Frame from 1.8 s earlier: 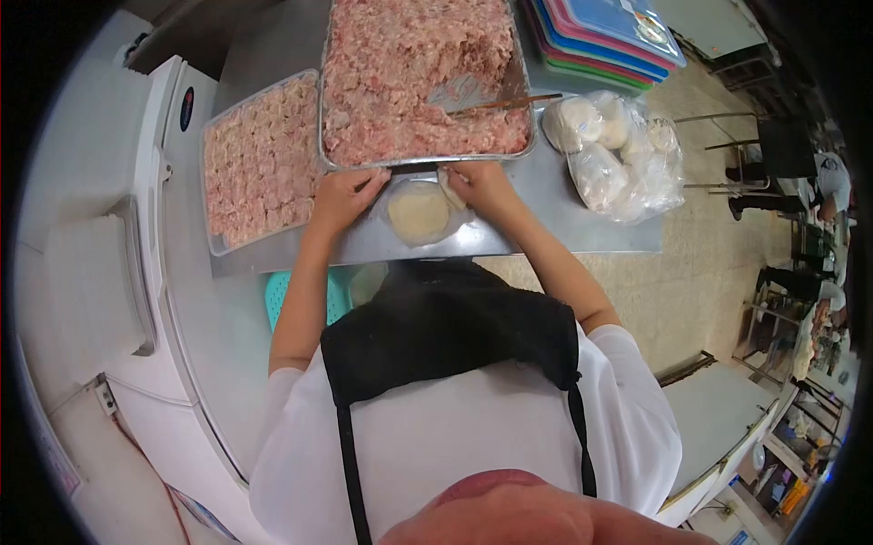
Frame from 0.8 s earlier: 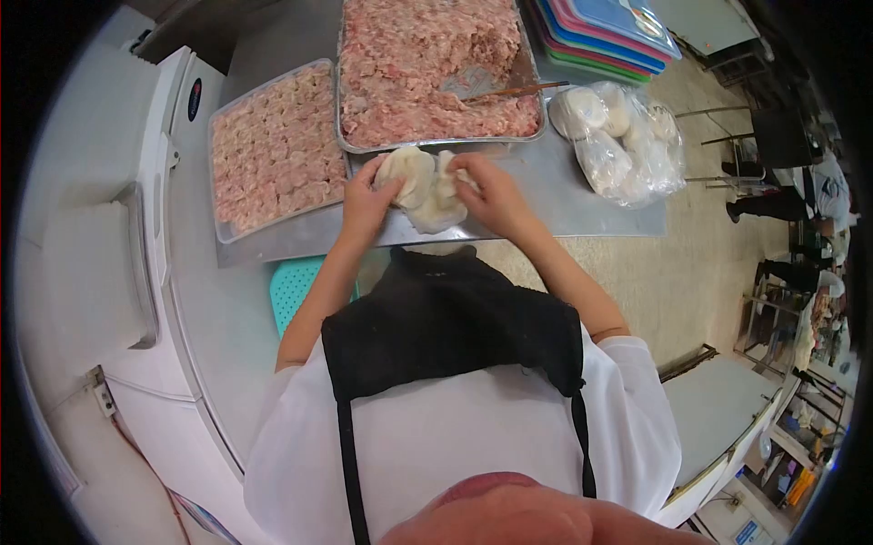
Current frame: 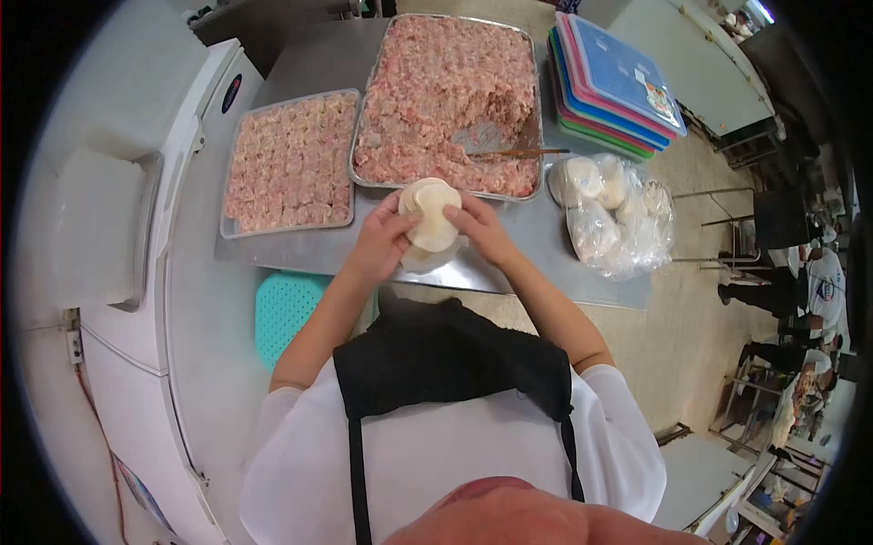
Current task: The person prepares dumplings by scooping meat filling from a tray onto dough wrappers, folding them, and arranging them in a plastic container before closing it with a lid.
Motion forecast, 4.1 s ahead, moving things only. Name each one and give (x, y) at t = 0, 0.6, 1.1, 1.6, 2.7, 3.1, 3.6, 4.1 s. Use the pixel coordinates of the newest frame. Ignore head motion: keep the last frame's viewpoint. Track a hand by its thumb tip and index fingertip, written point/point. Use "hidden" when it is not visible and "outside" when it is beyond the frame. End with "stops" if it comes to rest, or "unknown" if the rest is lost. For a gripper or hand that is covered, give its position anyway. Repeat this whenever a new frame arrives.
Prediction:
stack of round dough wrappers: (431, 214) (472, 193) (432, 247) (414, 246) (337, 273) (363, 240) (439, 248) (490, 256)
clear plastic wrapper sheet: (430, 256) (430, 256) (430, 256) (430, 256) (430, 256) (432, 247) (435, 237) (438, 227)
left hand: (411, 211)/(417, 186) (391, 168)/(467, 165) (403, 170)/(478, 173) (366, 194)/(431, 207) (283, 226)/(361, 231) (316, 208)/(400, 209) (405, 193)/(464, 193) (460, 256)/(457, 226)
right hand: (452, 202)/(438, 191) (475, 196)/(467, 179) (435, 252)/(416, 232) (411, 226)/(406, 193) (336, 268)/(330, 247) (366, 269)/(350, 243) (437, 240)/(430, 215) (486, 245)/(477, 229)

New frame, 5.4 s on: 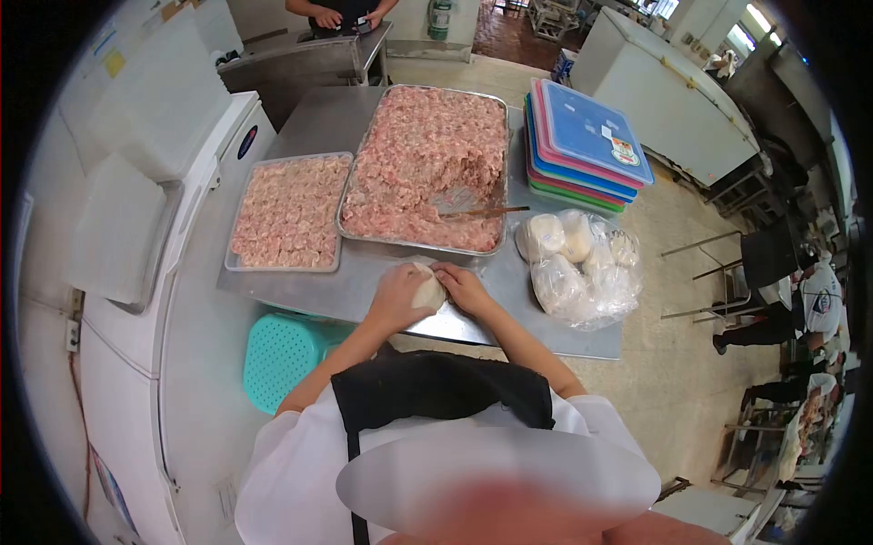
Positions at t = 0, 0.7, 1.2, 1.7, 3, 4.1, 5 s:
long spreading knife: (484, 213) (484, 213) (484, 213) (484, 213) (475, 210) (471, 182) (468, 148)
single dumpling wrapper: hidden hidden hidden hidden (395, 263) (378, 221) (377, 195)
left hand: (430, 298)/(426, 278) (413, 288)/(407, 273) (411, 285)/(403, 268) (410, 297)/(406, 275) (393, 269)/(395, 258) (374, 210)/(375, 205) (374, 194)/(371, 188)
right hand: (439, 276)/(434, 270) (440, 275)/(435, 274) (436, 275)/(434, 273) (434, 277)/(434, 272) (472, 215)/(470, 198) (484, 180)/(492, 182) (465, 139)/(474, 143)

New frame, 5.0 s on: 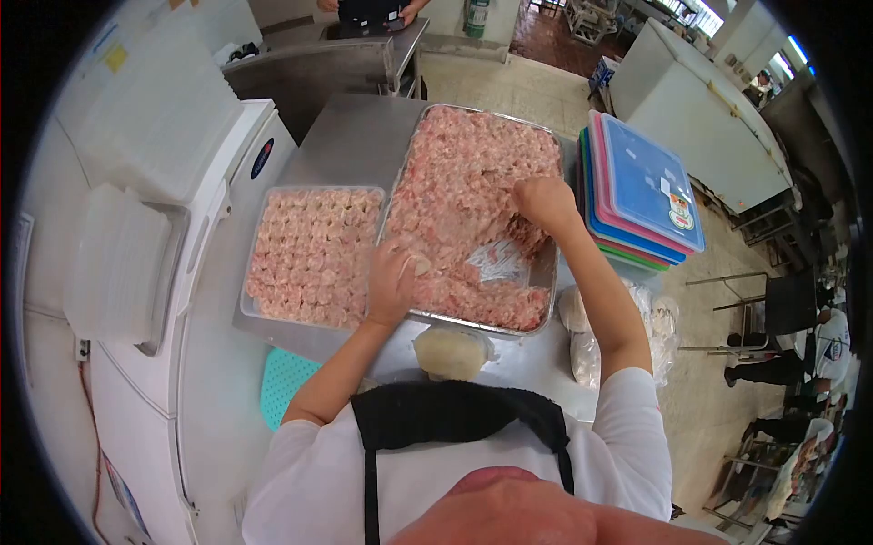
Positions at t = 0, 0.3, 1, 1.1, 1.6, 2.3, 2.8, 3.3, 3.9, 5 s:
long spreading knife: (516, 191) (506, 216) (506, 197) (491, 224) (526, 183) (476, 217) (475, 244) (517, 193) (506, 281) (516, 277)
single dumpling wrapper: (416, 264) (411, 262) (409, 253) (409, 253) (403, 251) (399, 250) (397, 256) (402, 258) (408, 259) (405, 281)
left hand: (413, 263)/(409, 253) (403, 262)/(403, 249) (402, 260)/(400, 248) (403, 261)/(399, 248) (394, 257)/(391, 245) (392, 258)/(389, 241) (393, 254)/(392, 243) (405, 258)/(400, 250) (401, 256)/(398, 249) (395, 281)/(398, 270)
right hand: (519, 192)/(528, 196) (508, 230)/(522, 234) (516, 206)/(524, 207) (506, 230)/(512, 230) (530, 184)/(542, 189) (475, 219)/(489, 220) (491, 245)/(510, 241) (522, 200)/(534, 202) (520, 290)/(532, 288) (535, 307)/(544, 310)

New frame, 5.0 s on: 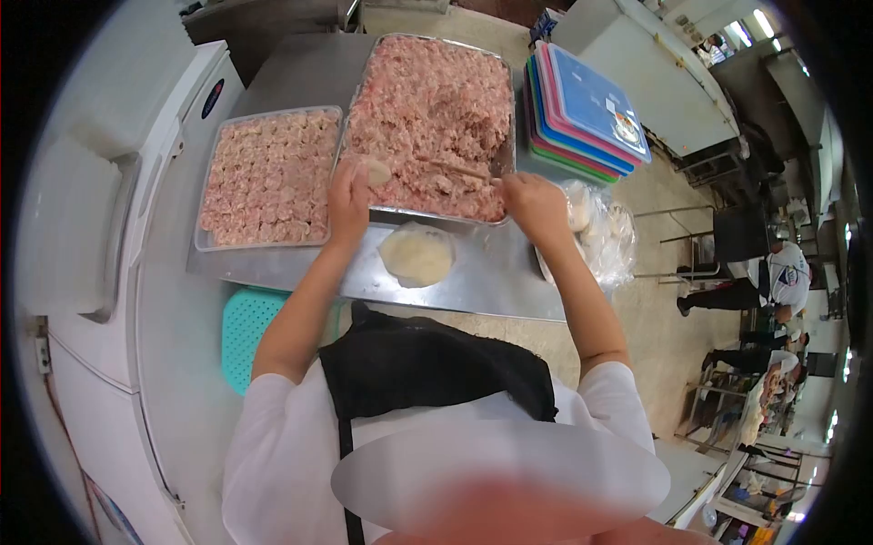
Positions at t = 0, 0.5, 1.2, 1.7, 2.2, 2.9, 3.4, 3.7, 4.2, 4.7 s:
long spreading knife: (477, 174) (466, 211) (460, 187) (461, 170) (460, 186) (437, 181) (461, 186) (470, 181) (456, 193) (455, 190)
single dumpling wrapper: (374, 172) (420, 235) (396, 189) (411, 178) (374, 151) (382, 159) (373, 162) (389, 174) (403, 180) (407, 175)
left hand: (365, 170)/(366, 163) (416, 226)/(418, 220) (392, 177)/(392, 170) (391, 152)/(411, 149) (340, 135)/(362, 130) (343, 139)/(376, 132) (337, 140)/(363, 135) (357, 147)/(382, 146) (374, 151)/(399, 151) (376, 140)/(404, 142)
right hand: (503, 190)/(512, 193) (481, 220)/(492, 223) (469, 200)/(481, 207) (462, 182)/(460, 192) (488, 202)/(494, 205) (469, 197)/(465, 187) (487, 199)/(483, 193) (486, 196)/(484, 184) (473, 209)/(466, 197) (467, 208)/(465, 212)

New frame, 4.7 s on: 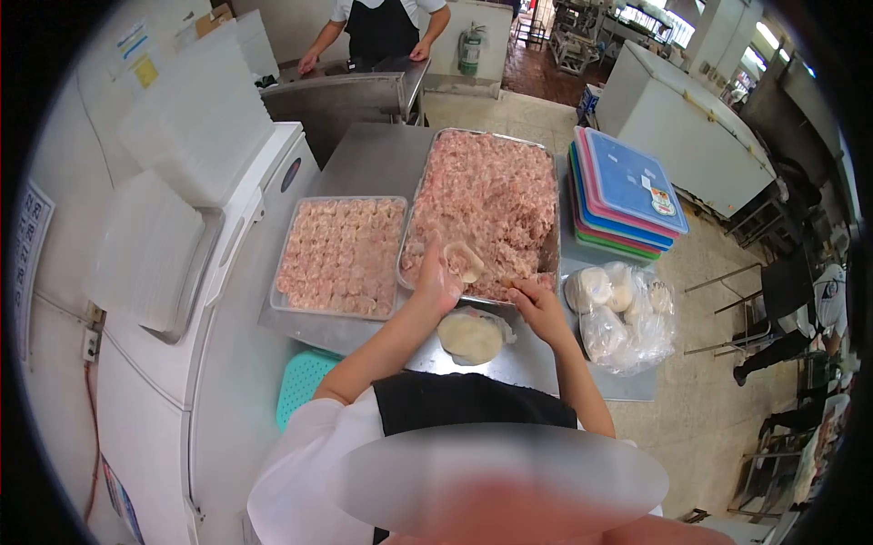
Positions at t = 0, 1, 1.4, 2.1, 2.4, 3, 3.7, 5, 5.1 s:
long spreading knife: (502, 277) (518, 297) (525, 321) (413, 475) (388, 517) (430, 542) (448, 542) (426, 544) (423, 543)
single dumpling wrapper: (461, 263) (480, 279) (474, 321) (370, 469) (349, 502) (387, 520) (393, 523) (380, 528) (382, 525)
left hand: (435, 231)/(459, 234) (455, 253)/(480, 251) (448, 300)/(473, 297) (340, 457)/(368, 448) (318, 494)/(345, 483) (359, 510)/(387, 503) (363, 512)/(393, 508) (347, 519)/(378, 512) (349, 517)/(379, 507)
right hand: (512, 293)/(511, 297) (535, 307)/(521, 326) (541, 331)/(529, 349) (432, 484)/(422, 492) (406, 527)/(400, 529) outside outside outside outside

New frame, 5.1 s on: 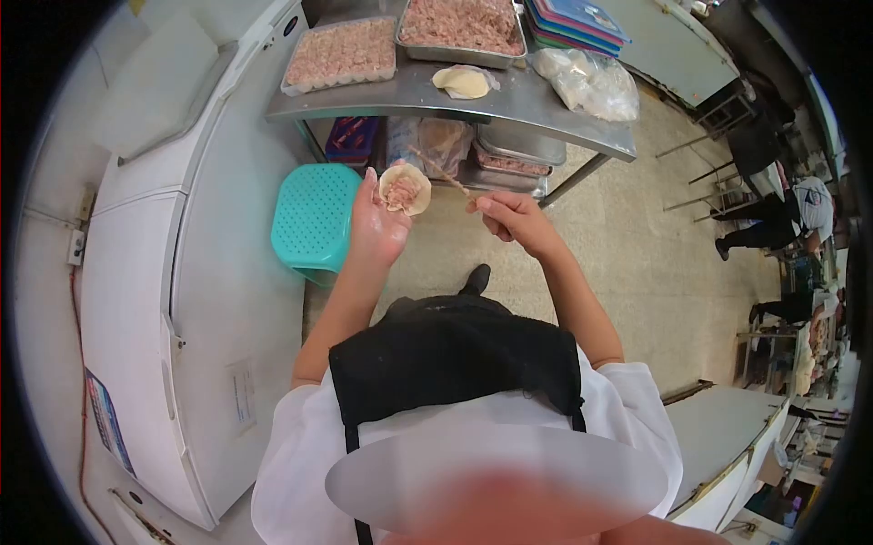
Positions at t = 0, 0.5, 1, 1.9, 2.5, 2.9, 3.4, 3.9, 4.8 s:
long spreading knife: (456, 184) (446, 207) (456, 205) (467, 199) (461, 203) (458, 202) (454, 206) (449, 197) (515, 83)
single dumpling wrapper: (404, 191) (407, 187) (401, 180) (410, 194) (411, 194) (410, 194) (407, 197) (404, 188) (492, 69)
left hand: (367, 171)/(400, 164) (367, 167)/(405, 161) (350, 159)/(399, 155) (435, 209)/(432, 163) (438, 209)/(439, 186) (435, 207)/(430, 192) (432, 209)/(426, 195) (426, 202)/(418, 186) (508, 83)/(503, 73)
right hand: (483, 201)/(470, 211) (471, 221)/(467, 213) (488, 215)/(481, 205) (498, 214)/(495, 208) (495, 219)/(490, 211) (491, 218)/(486, 211) (485, 220)/(479, 213) (478, 212)/(474, 205) (539, 88)/(531, 88)

